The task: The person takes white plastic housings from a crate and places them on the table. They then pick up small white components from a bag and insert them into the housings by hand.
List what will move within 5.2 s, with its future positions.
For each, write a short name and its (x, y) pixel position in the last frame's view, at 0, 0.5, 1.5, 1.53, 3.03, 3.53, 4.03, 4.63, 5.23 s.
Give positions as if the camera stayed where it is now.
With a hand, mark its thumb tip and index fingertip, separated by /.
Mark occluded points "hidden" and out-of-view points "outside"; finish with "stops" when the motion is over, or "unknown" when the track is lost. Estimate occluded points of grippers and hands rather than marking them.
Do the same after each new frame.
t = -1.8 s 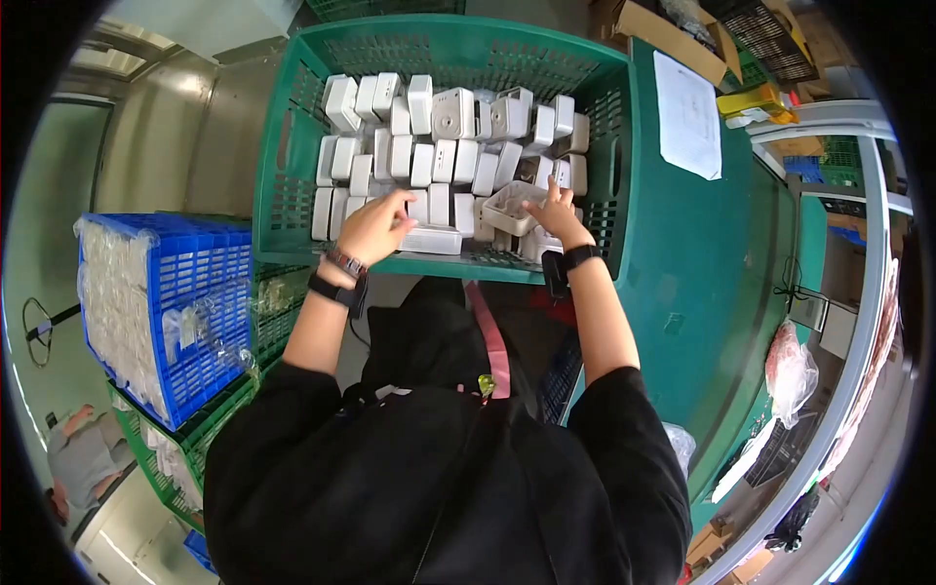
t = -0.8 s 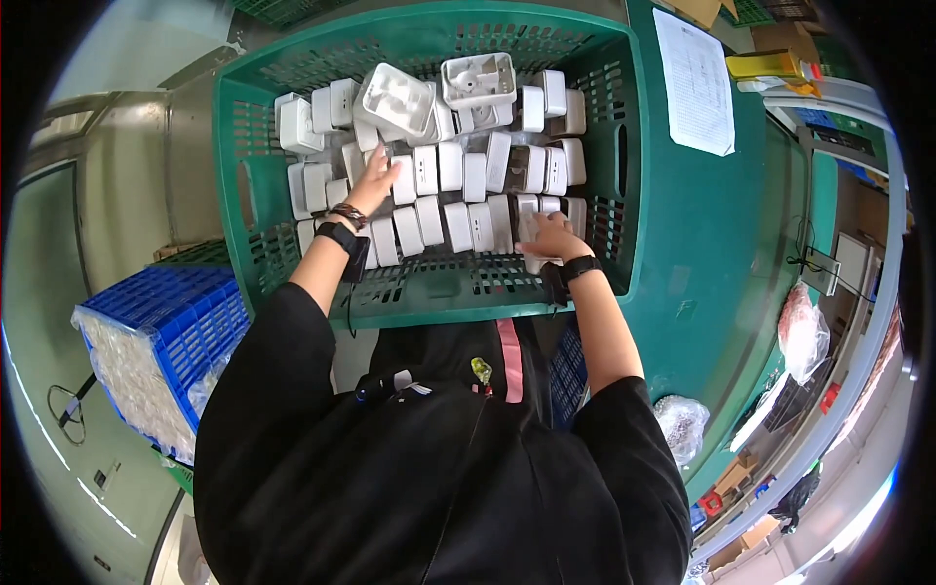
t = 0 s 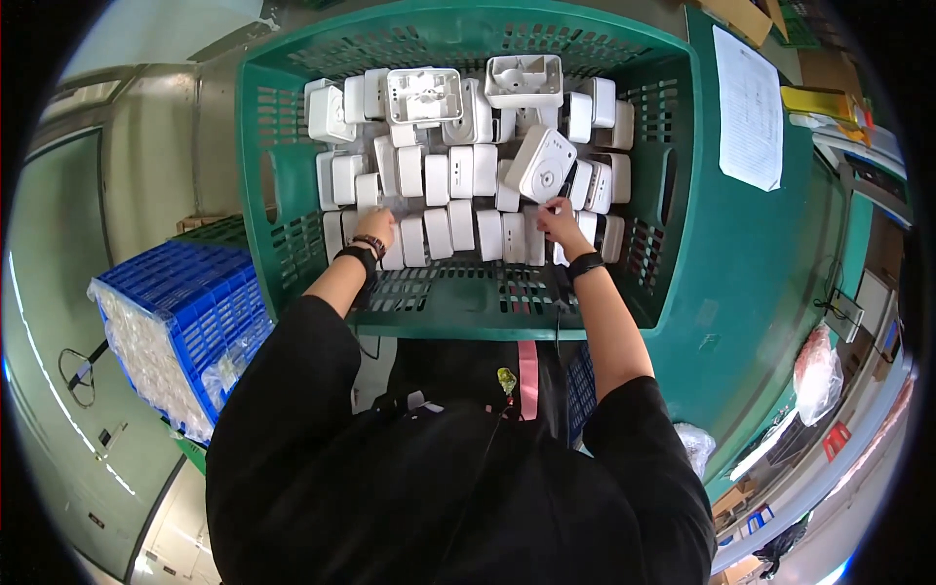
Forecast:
white plastic housing: (412, 241) (412, 241) (420, 238) (421, 236) (734, 491) (654, 473) (654, 460) (650, 432) (668, 338)
white plastic housing: (437, 234) (437, 234) (445, 231) (447, 231) (729, 459) (644, 468) stops
white plastic housing: (461, 225) (461, 225) (464, 223) (465, 223) (721, 465) (634, 472) (625, 474) stops
white plastic housing: (490, 234) (490, 234) (486, 234) (486, 233) (708, 506) (627, 499) (617, 510) stops
white plastic housing: (513, 237) (513, 237) (509, 238) (510, 238) (698, 507) (618, 506) (607, 529) (596, 493) (573, 493)
left hand: (398, 226)/(391, 221) (435, 233)/(421, 218) (411, 208)/(413, 220) (412, 207)/(414, 219) (705, 384)/(744, 352) (620, 429)/(656, 420) (623, 428)/(653, 422) (640, 398)/(668, 389) (669, 304)/(681, 291)
right hand: (545, 195)/(544, 204) (508, 232)/(530, 232) (481, 232)/(489, 237) (481, 232)/(488, 236) (663, 447)/(704, 448) (590, 458)/(614, 460) (588, 485)/(601, 491) (600, 473)/(598, 473) (569, 483)/(572, 485)

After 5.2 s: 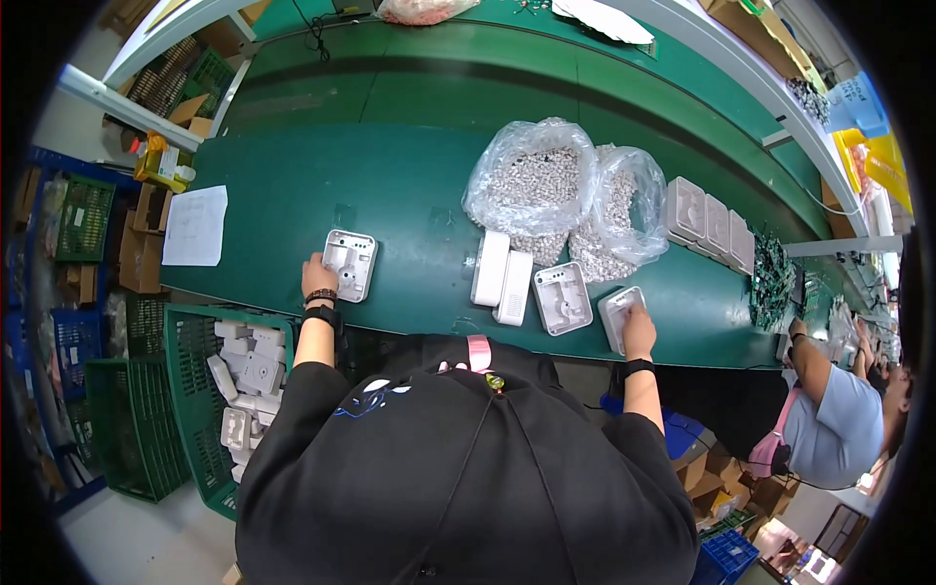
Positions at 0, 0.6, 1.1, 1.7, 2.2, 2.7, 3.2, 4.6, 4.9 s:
white plastic housing: (348, 265) (345, 264) (345, 264) (345, 264) (345, 264) (344, 259) (369, 273) (463, 278) (463, 278)
white plastic housing: (491, 268) (485, 267) (393, 274) (420, 268) (421, 269) (504, 292) stops
white plastic housing: (515, 287) (505, 286) (471, 282) (477, 273) (492, 293) stops
white plastic housing: (562, 298) (564, 293) (568, 293) (535, 294) (549, 303) stops
white plastic housing: (623, 317) (634, 321) (634, 321) (634, 321) (632, 319) (594, 310) (578, 306) hidden hidden
left hand: (326, 267)/(316, 256) (501, 280)/(479, 225) (416, 287)/(419, 248) (441, 289)/(437, 246) (435, 298)/(433, 253) (357, 262)/(334, 237) (367, 267)/(340, 248) (289, 445)/(285, 447) (330, 465)/(321, 483)
right hand: (624, 313)/(630, 307) (521, 302)/(535, 276) (525, 309)/(530, 274) (504, 303)/(510, 270) (644, 320)/(661, 323) (566, 331)/(577, 294) (540, 322)/(547, 290) (351, 364)/(343, 362) (299, 376)/(294, 377)

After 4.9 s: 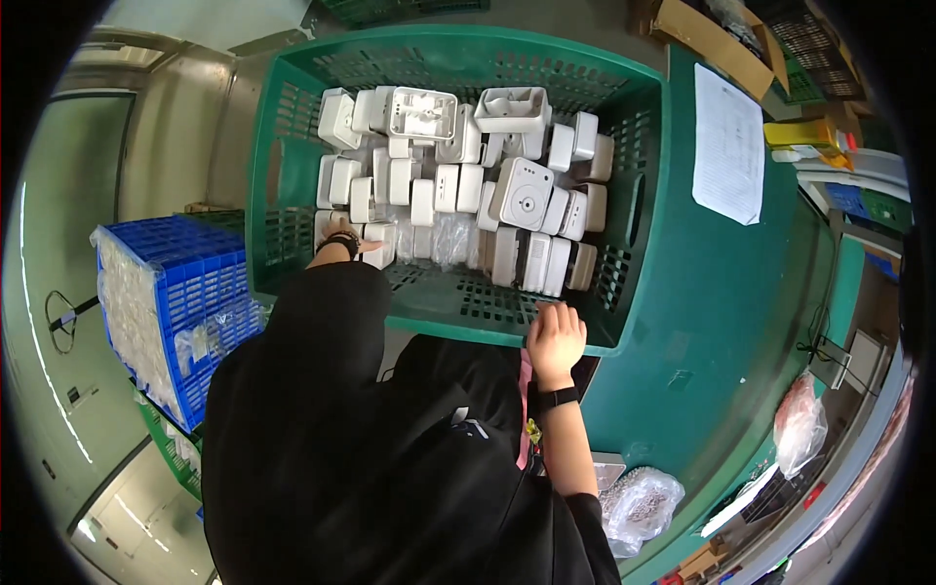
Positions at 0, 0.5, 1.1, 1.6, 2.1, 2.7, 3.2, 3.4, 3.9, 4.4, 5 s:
white plastic housing: (360, 246) (348, 242) (681, 380) (679, 507) (682, 419) (632, 369) (639, 406) stops
white plastic housing: (380, 244) (368, 245) (660, 404) (633, 495) (642, 468) (608, 424) (615, 444) stops
white plastic housing: hidden hidden hidden hidden hidden hidden hidden (336, 268) (328, 241) (327, 240) (537, 272)
white plastic housing: hidden hidden hidden hidden hidden hidden hidden (360, 269) (346, 247) (343, 251) (547, 329)
left hand: (371, 248)/(339, 224) (362, 239)/(330, 218) (604, 388)/(650, 400) (616, 505)/(655, 510) (678, 390)/(693, 369) (639, 336)/(647, 327) (628, 369)/(642, 352) (505, 275)/(506, 265) (348, 236)/(314, 212) (349, 232)/(307, 210) (503, 342)/(533, 261)
right hand: (542, 320)/(542, 314) (535, 323)/(539, 321) (651, 445)/(652, 387) (642, 502)/(652, 472) (641, 475)/(652, 454) (617, 435)/(625, 430) (617, 439)/(637, 437) (596, 396)/(613, 385) (535, 309)/(538, 308) (527, 311)/(531, 311) (542, 382)/(594, 338)

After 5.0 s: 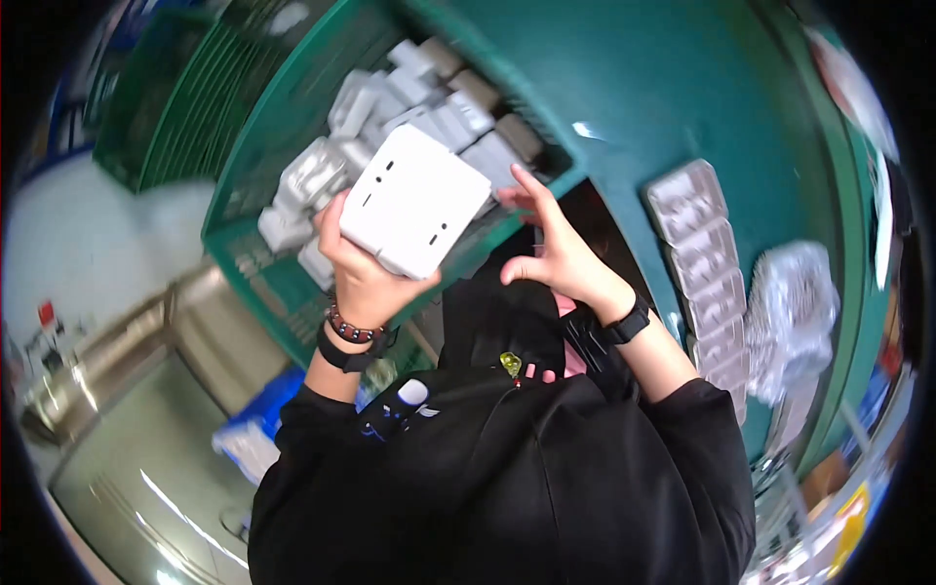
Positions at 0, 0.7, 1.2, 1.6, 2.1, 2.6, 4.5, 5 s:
white plastic housing: (386, 187) (733, 263) (737, 192) (763, 219) stops
white plastic housing: (440, 215) (742, 369) (764, 349) (782, 316) (726, 129) (759, 153) (744, 168) (744, 168)
left hand: (433, 257)/(342, 190) (758, 227)/(742, 191) (753, 176)/(747, 150) (772, 267)/(760, 255) (738, 99)/(728, 85) (747, 171)/(751, 143) unknown
right hand: (506, 259)/(519, 178) (749, 376)/(747, 350) (746, 357)/(752, 350) (747, 307)/(760, 294) (722, 329)/(741, 321) (732, 378)/(745, 376) unknown

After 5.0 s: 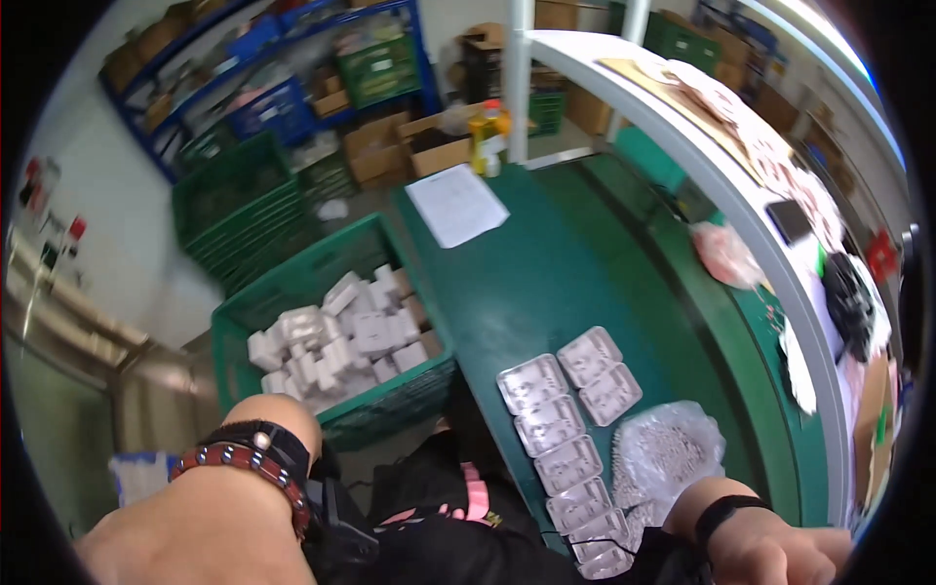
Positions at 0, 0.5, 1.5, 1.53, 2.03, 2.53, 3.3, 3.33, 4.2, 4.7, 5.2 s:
white plastic housing: hidden (366, 364) (403, 389) (403, 387) (387, 391) (365, 362) (504, 308) (508, 306) (562, 316) stops
white plastic housing: hidden (384, 355) (417, 388) (417, 388) (400, 385) (375, 351) (531, 416) (540, 419) (520, 410) (515, 369) (495, 332)

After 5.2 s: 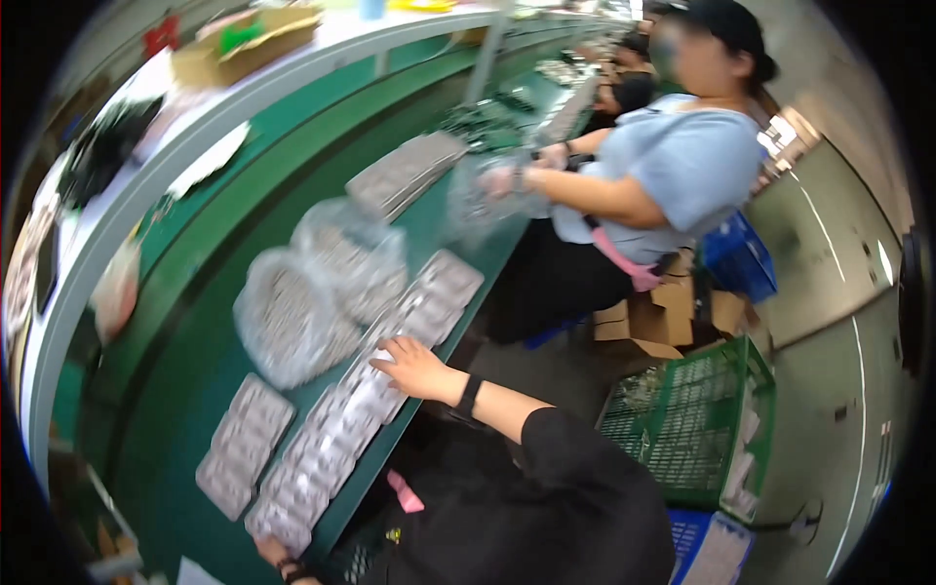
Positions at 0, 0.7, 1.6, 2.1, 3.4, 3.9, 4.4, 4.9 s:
white plastic housing: (450, 278) (440, 286) (441, 286) (442, 285) (439, 282) (427, 281) (440, 280) (440, 280)
white plastic housing: (278, 524) hidden (264, 537) (267, 542) (271, 535) (273, 543) (264, 533) (264, 533)
left hand: (267, 584)/(258, 581) (255, 543)/(249, 556) (257, 547)/(253, 558) (254, 543)/(260, 563) (267, 511)/(249, 524) (267, 521)/(253, 534) (270, 506)/(252, 520) (260, 512)/(242, 526)
right hand: (385, 388)/(364, 367) (434, 300)/(442, 273) (439, 300)/(439, 281) (439, 297)/(438, 279) (425, 293)/(432, 280) (418, 293)/(428, 285) (290, 314)/(288, 314) (267, 326)/(266, 323)

